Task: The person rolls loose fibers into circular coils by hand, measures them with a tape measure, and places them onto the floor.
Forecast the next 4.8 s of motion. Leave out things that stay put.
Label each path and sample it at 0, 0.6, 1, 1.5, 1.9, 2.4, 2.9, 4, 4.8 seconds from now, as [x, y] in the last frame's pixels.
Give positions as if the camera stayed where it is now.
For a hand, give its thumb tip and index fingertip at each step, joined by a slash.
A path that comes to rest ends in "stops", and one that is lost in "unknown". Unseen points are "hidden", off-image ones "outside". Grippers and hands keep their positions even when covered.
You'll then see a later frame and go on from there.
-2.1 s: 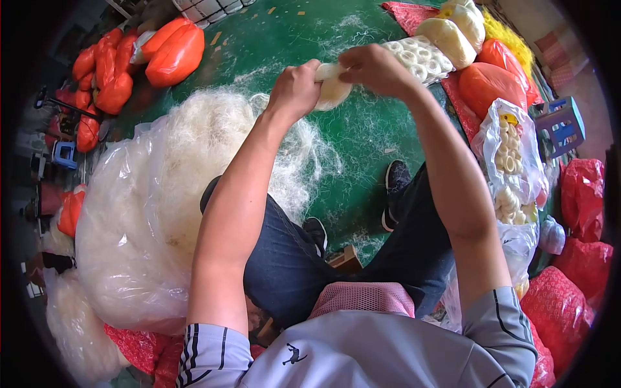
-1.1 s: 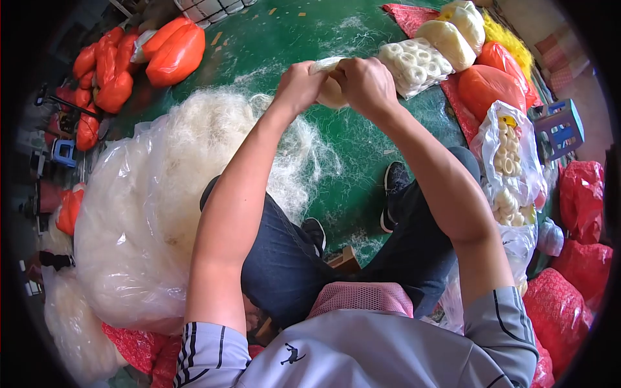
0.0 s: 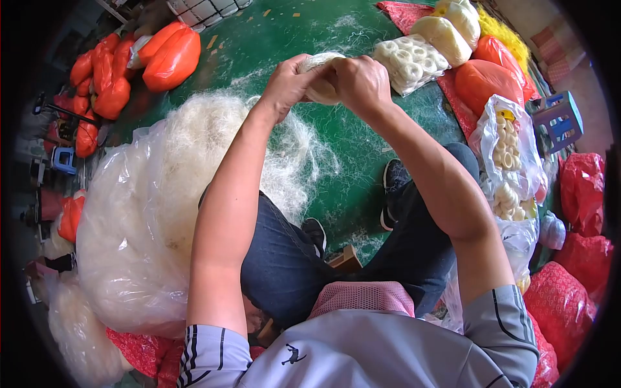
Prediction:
cream fiber coil: [322, 79] [320, 72] [330, 92] [329, 107] [327, 106] [322, 100] [322, 95] [320, 88] hidden
left hand: [328, 65]/[326, 66] [316, 60]/[313, 60] [323, 79]/[323, 74] [323, 87]/[322, 84] [317, 89]/[316, 90] [318, 84]/[315, 85] [322, 85]/[316, 78] [318, 73]/[315, 66] [318, 74]/[316, 65]
right hand: [333, 74]/[335, 75] [341, 54]/[345, 39] [337, 76]/[340, 76] [331, 93]/[333, 92] [327, 88]/[329, 87] [322, 87]/[325, 83] [324, 85]/[326, 81] [323, 77]/[326, 72] [323, 76]/[326, 73]

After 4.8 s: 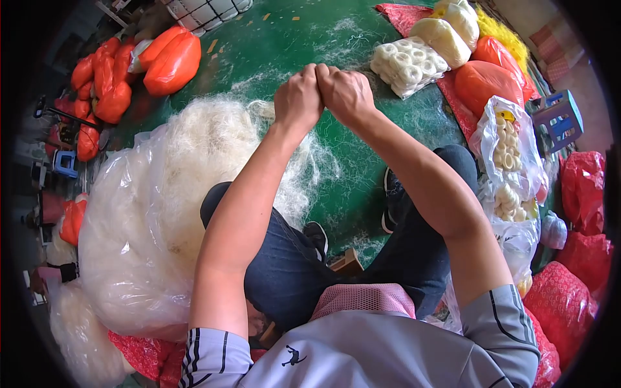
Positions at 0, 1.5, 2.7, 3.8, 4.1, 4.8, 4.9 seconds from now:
right hand: [322, 81]/[325, 78] [321, 78]/[324, 74] [318, 72]/[309, 51] [322, 75]/[326, 72] [320, 77]/[324, 74] [325, 81]/[328, 77] [323, 79]/[328, 78]

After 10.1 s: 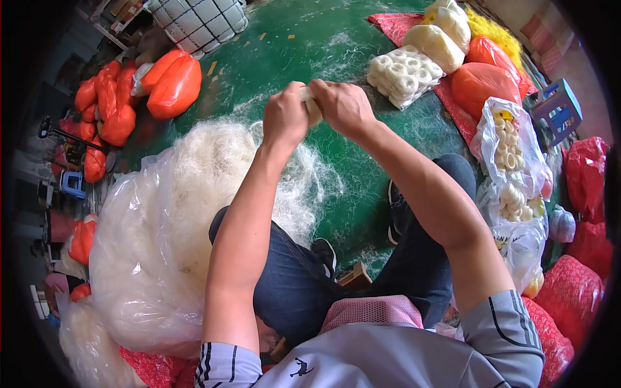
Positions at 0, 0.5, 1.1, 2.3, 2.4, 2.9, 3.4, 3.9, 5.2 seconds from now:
left hand: [305, 94]/[305, 91] [317, 98]/[321, 93] [302, 73]/[326, 83] [288, 74]/[304, 74] [287, 74]/[305, 72] [295, 75]/[313, 78] [309, 78]/[325, 84] [295, 74]/[313, 76] [302, 76]/[315, 77]
right hand: [318, 97]/[320, 94] [317, 101]/[320, 98] [312, 105]/[317, 106] [321, 86]/[315, 72] [312, 94]/[298, 79] [315, 100]/[317, 97] [306, 110]/[319, 114] [310, 94]/[309, 87] [310, 102]/[310, 97]

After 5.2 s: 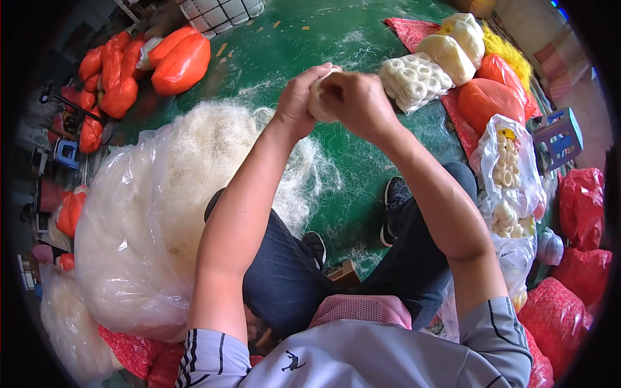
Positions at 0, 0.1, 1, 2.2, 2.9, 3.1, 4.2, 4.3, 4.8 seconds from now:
left hand: [325, 64]/[338, 68] [328, 66]/[342, 73] [325, 67]/[337, 72] [322, 64]/[338, 71] [326, 67]/[340, 76] [321, 61]/[338, 70] [327, 67]/[345, 80] [326, 65]/[345, 80] [322, 65]/[340, 74]
right hand: [330, 91]/[331, 86] [327, 104]/[328, 100] [323, 106]/[324, 101] [324, 103]/[328, 93] [323, 115]/[322, 106] [327, 98]/[329, 90] [327, 116]/[323, 105] [326, 115]/[320, 103] [323, 109]/[318, 98]

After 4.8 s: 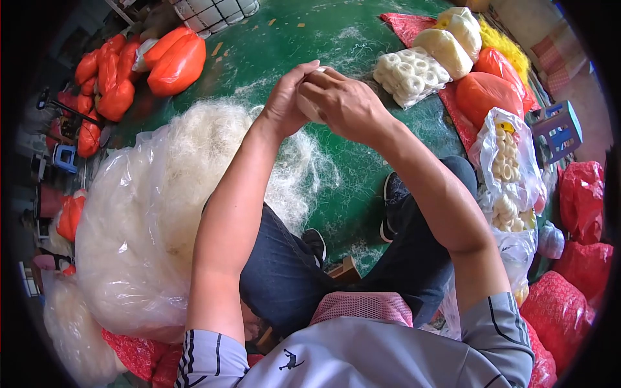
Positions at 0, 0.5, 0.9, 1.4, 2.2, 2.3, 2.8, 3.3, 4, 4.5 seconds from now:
cream fiber coil: [312, 97] [313, 98] [314, 97] [312, 96] [314, 96] [315, 97] [308, 79] [319, 88] [321, 88] [325, 90]
left hand: [315, 61]/[334, 69] [317, 60]/[335, 71] [316, 61]/[336, 68] [312, 58]/[330, 67] [316, 62]/[334, 67] [314, 63]/[334, 69] [284, 49]/[308, 49] [305, 59]/[332, 66] [306, 61]/[331, 64] [313, 63]/[334, 66]
right hand: [318, 105]/[313, 94] [318, 107]/[314, 100] [320, 105]/[310, 86] [319, 112]/[314, 101] [321, 108]/[320, 104] [320, 110]/[319, 105] [328, 74]/[341, 54] [340, 80]/[343, 74] [351, 56]/[346, 44] [344, 73]/[344, 70]

